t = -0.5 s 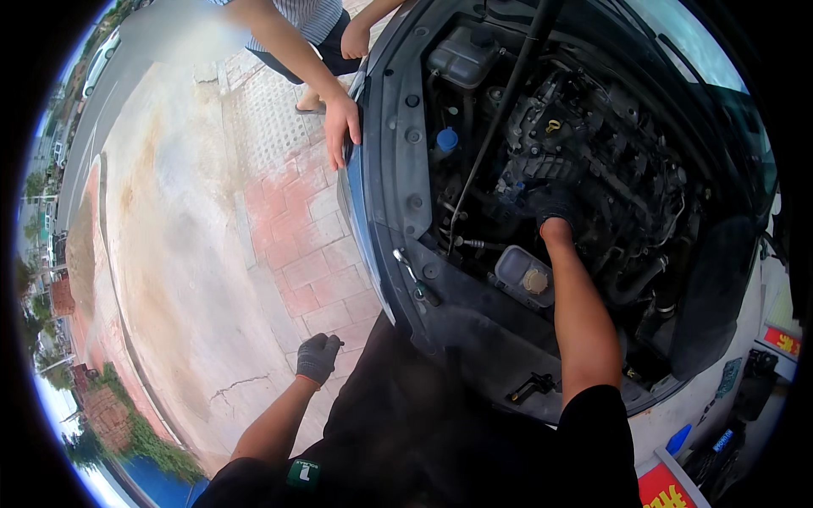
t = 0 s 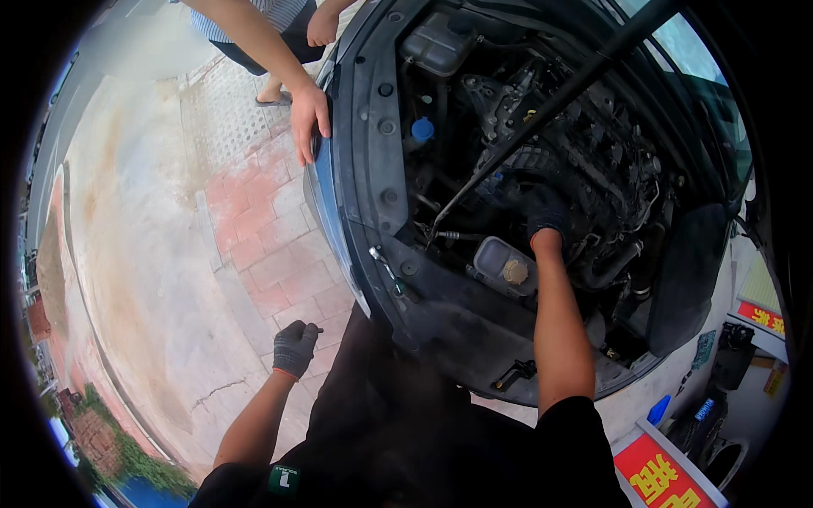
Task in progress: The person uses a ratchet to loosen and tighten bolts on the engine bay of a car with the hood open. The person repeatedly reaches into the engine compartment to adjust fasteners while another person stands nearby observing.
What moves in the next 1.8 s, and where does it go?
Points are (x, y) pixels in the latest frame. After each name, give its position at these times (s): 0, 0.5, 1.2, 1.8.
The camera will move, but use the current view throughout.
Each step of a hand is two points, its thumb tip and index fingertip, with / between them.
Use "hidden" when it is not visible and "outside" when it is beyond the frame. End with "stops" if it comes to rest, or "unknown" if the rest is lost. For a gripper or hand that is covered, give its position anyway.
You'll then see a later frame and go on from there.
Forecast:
small metal socket: (319, 330) (415, 339) hidden hidden
left hand: (315, 325)/(313, 339) (425, 313)/(424, 314) (408, 314)/(411, 306) (398, 290)/(389, 304)
right hand: (526, 192)/(531, 185) (533, 294)/(537, 281) (519, 329)/(526, 323) (498, 338)/(506, 325)

